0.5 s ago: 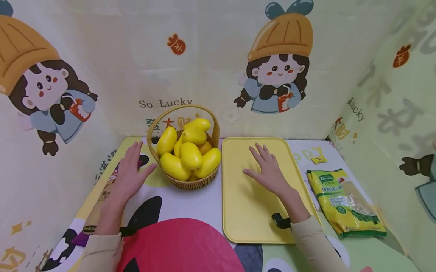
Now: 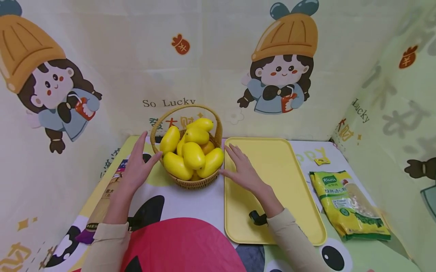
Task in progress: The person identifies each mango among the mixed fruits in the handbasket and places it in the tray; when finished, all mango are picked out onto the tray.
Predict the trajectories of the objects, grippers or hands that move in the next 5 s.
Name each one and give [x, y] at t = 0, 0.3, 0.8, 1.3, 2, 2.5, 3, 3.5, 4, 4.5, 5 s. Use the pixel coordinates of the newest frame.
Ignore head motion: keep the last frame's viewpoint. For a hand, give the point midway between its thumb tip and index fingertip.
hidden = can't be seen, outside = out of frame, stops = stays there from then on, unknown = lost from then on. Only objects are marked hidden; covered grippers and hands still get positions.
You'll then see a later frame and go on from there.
yellow mango: [211, 162] [211, 162] [210, 162] [207, 162] [215, 158] [240, 153] [240, 159] [235, 155] [232, 147] stops
left hand: [151, 143] [153, 137] [152, 132] stops
right hand: [221, 159] [212, 158] [211, 153] [211, 151] [219, 151] [244, 145] [244, 151] [239, 151] [238, 146] [240, 147] [241, 148]

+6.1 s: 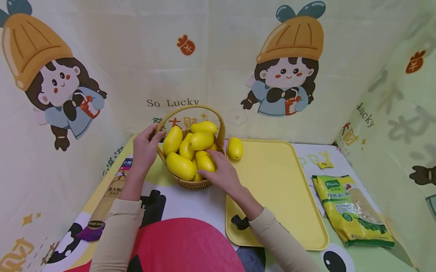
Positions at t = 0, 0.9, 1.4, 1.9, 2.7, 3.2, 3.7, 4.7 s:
yellow mango: [205, 162] [214, 165] [237, 164] [256, 161] [253, 155] [250, 149] stops
right hand: [201, 162] [216, 167] [239, 166] [258, 163] [255, 157] [250, 152] [251, 150] [217, 152]

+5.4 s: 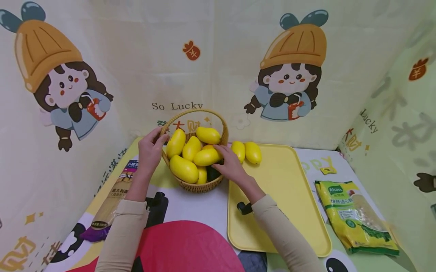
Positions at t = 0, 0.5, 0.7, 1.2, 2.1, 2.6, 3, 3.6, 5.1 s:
yellow mango: [208, 156] [210, 157] [213, 156] [232, 156] [269, 166] [272, 163] [270, 159] [269, 154] [270, 153]
right hand: [212, 156] [214, 158] [218, 157] [235, 156] [273, 158] [278, 162] [275, 157] [274, 152] [231, 158]

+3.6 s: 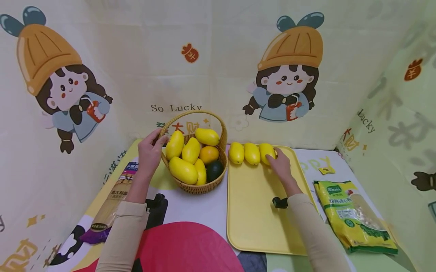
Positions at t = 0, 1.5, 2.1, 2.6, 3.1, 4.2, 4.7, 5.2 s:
yellow mango: [183, 171] [183, 171] [183, 171] [182, 169] [190, 169] [239, 166] [269, 171] [287, 175]
right hand: [273, 152] [230, 158] [189, 167] [181, 170] [190, 169] [241, 167] [271, 170] [292, 174]

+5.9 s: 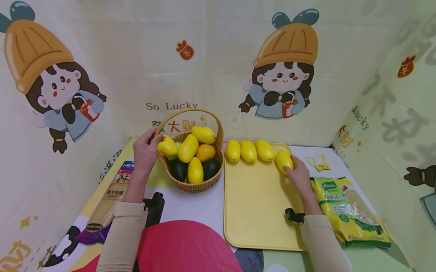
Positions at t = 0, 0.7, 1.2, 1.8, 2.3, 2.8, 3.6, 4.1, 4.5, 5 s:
yellow mango: [284, 162] [281, 154] stops
right hand: [291, 162] [286, 152] [286, 150] [287, 150] [253, 150] [220, 154] [183, 153] [171, 150] [162, 149] [161, 149]

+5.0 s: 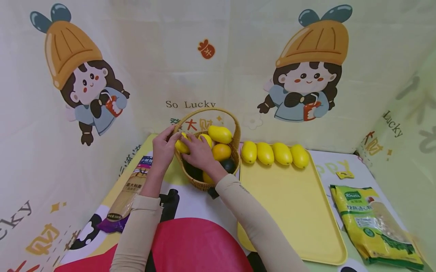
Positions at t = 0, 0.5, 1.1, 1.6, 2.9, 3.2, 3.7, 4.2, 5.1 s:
yellow mango: [182, 145] [184, 148] [194, 152] [208, 155] [256, 177] [253, 178] [249, 177] stops
yellow mango: [204, 142] [204, 142] [204, 142] [204, 142] [204, 142] [204, 142] [204, 142] [204, 142] [207, 150]
right hand: [178, 146] [183, 150] [193, 157] [213, 163] [257, 183] [252, 186] [247, 184] [245, 172] [213, 148]

